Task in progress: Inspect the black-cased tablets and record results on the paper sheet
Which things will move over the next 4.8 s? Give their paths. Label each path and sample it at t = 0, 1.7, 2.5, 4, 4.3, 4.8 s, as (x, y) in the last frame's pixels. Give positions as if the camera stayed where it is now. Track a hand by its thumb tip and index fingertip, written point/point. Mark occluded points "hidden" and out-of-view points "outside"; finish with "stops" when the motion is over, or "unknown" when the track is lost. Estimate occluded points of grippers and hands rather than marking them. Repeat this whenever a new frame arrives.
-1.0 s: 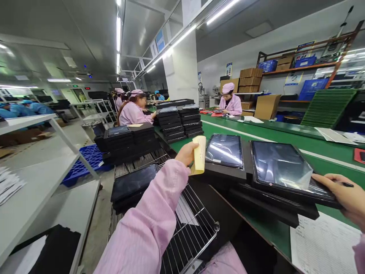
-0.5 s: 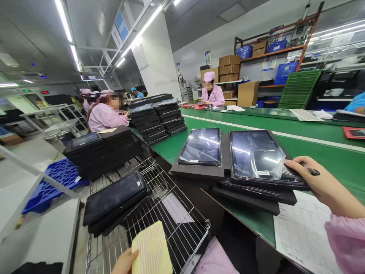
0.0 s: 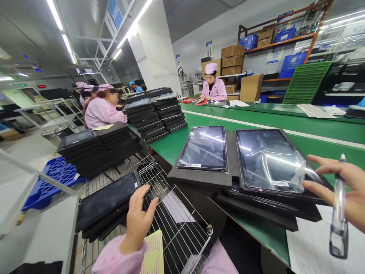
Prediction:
black and clear pen: (339, 209) (297, 174) (340, 173) outside outside outside
black-cased tablet: (204, 148) (205, 133) (200, 159) (192, 152) stops
left hand: (151, 199)/(149, 190) (206, 124)/(201, 126) (194, 169)/(207, 165) outside outside (330, 270)/(321, 272)
right hand: (312, 184)/(317, 177) (280, 186)/(277, 173) (305, 151)/(300, 148) outside outside (348, 212)/outside

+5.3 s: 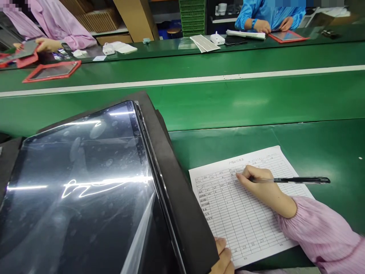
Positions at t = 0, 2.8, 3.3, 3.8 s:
black-cased tablet: hidden outside outside (14, 200)
stack of black-cased tablets: (83, 198) hidden hidden (86, 187)

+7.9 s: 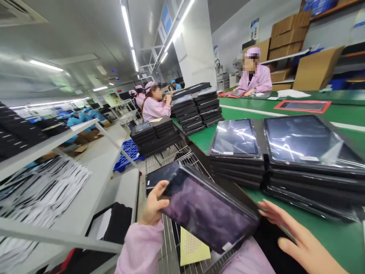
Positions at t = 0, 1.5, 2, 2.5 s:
black-cased tablet: (206, 211) outside outside hidden
right hand: (274, 239)/(261, 206) outside outside unknown

